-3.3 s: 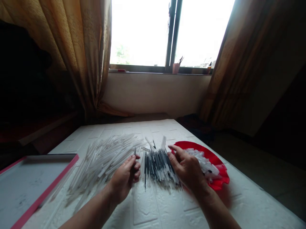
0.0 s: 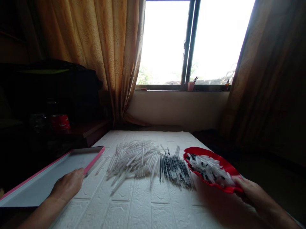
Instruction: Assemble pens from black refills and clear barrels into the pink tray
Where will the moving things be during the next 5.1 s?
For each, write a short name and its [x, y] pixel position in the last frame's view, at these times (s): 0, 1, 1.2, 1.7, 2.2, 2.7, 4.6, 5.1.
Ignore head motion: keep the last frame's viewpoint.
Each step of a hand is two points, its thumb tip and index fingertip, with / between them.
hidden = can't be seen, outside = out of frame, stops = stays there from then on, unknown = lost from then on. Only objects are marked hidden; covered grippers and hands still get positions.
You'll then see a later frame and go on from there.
red scalloped bowl: hidden [140, 186] [114, 197] [71, 199] [75, 193] [78, 189] stops
pink-edged tray: [55, 176] [62, 175] [59, 173] [54, 168] [59, 161] [54, 164] [219, 168] [211, 169]
heap of clear caps and black plugs: hidden [139, 187] [114, 200] [71, 199] [74, 195] [76, 192] stops
left hand: [81, 174]/[83, 178] [93, 182]/[93, 178] [86, 180]/[87, 173] [71, 169]/[73, 172] [68, 165]/[71, 167] [63, 171]/[68, 169] unknown

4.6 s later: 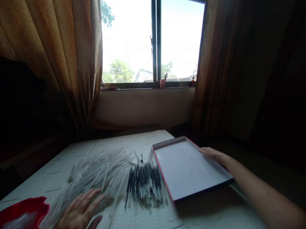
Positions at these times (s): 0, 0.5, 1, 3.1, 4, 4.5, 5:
pile of black pen refills: [146, 183] [146, 183] [142, 182] [136, 188] [131, 199] [135, 194] [132, 198]
right hand: [199, 150]/[199, 153] [192, 151]/[193, 150] [143, 172]/[142, 166] [56, 191]/[55, 188] [139, 179]/[139, 172] [142, 190]/[143, 177] [142, 182]/[143, 173]

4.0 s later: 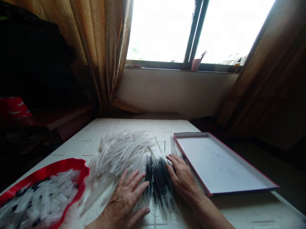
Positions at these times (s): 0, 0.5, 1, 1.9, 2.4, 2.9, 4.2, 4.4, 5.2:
pile of black pen refills: [159, 180] [159, 174] [159, 178] [158, 173] [161, 182] [161, 180] [162, 186] [163, 187] [162, 179]
right hand: [168, 164]/[165, 157] [168, 174]/[168, 163] [169, 167]/[168, 159] [166, 173]/[164, 163] [170, 169]/[170, 162] [172, 170]/[173, 163] [171, 170]/[165, 164] [171, 170]/[165, 165] [169, 174]/[162, 168]

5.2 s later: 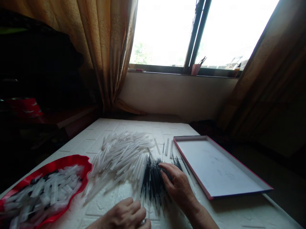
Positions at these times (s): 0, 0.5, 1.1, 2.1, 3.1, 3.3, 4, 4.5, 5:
clear pen barrel: hidden hidden [138, 191] [134, 180] [136, 182] [137, 184] [128, 176] [133, 192] [138, 176]
black pen refill: hidden hidden hidden [149, 171] [143, 183] hidden hidden hidden hidden
right hand: [163, 171]/[157, 166] [164, 171]/[158, 167] [157, 189]/[155, 196] [158, 165]/[157, 164] [145, 185]/[144, 167] [142, 190]/[136, 175] [146, 186]/[138, 178] [133, 198]/[131, 202] [148, 177]/[148, 174]

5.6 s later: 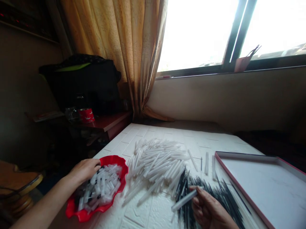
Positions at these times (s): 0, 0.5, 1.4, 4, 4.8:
red scalloped bowl: [98, 188] [98, 188] [98, 188] [121, 174] [151, 155]
clear pen barrel: [187, 198] [185, 202] [184, 203] [182, 204] [193, 194]
heap of clear caps and black plugs: [99, 187] [99, 187] [99, 187] [124, 173] [152, 154]
left hand: [102, 167]/[103, 162] [116, 166]/[117, 162] [109, 177]/[113, 163] [109, 166]/[109, 177] [143, 147]/[142, 146]
right hand: [196, 190]/[190, 189] [193, 191]/[188, 190] [192, 193]/[188, 192] [190, 191]/[187, 194] [197, 192]/[191, 194]

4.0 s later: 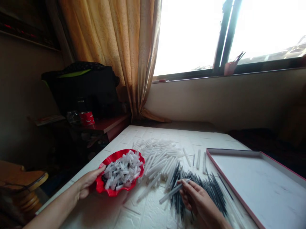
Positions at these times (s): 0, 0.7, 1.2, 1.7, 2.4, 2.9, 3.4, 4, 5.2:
red scalloped bowl: [120, 171] [147, 153] [153, 148] [160, 144] [160, 141] [113, 136] [94, 163] hidden [105, 157]
clear pen barrel: [173, 192] [183, 184] [185, 182] [187, 179] [190, 178] [191, 178] [191, 179] [198, 177] [200, 182]
heap of clear caps and black plugs: [122, 170] [148, 152] [158, 156] [169, 161] [166, 170] stops
left hand: [109, 164]/[109, 173] [140, 146]/[139, 145] unknown
right hand: [179, 180]/[178, 185] [186, 182]/[182, 185] [186, 179]/[183, 182] [188, 177]/[184, 179] [189, 178]/[183, 177] [188, 178]/[184, 179] [194, 175]/[190, 177] [201, 171]/[198, 174] [207, 180]/[204, 180]

